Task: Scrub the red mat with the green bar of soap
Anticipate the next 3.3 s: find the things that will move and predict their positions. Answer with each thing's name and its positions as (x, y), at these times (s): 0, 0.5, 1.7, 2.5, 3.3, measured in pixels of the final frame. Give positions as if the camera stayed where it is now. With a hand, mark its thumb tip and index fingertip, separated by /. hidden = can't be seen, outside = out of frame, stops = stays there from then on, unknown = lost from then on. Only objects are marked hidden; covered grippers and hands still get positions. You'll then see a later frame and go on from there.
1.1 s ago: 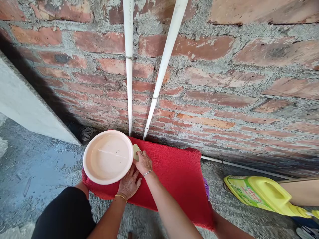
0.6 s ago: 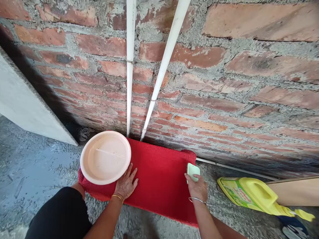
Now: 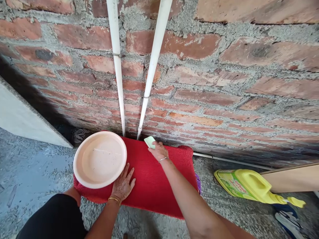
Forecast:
green bar of soap: (151, 142) (172, 155) (167, 153) (163, 167) (144, 165)
left hand: (132, 178)/(133, 168) (132, 178)/(133, 168) (132, 178)/(133, 168) (131, 179)/(131, 169) (120, 185)/(122, 174)
right hand: (149, 148)/(151, 144) (166, 159)/(169, 157) (165, 159)/(168, 155) (160, 173)/(164, 169) (139, 170)/(144, 167)

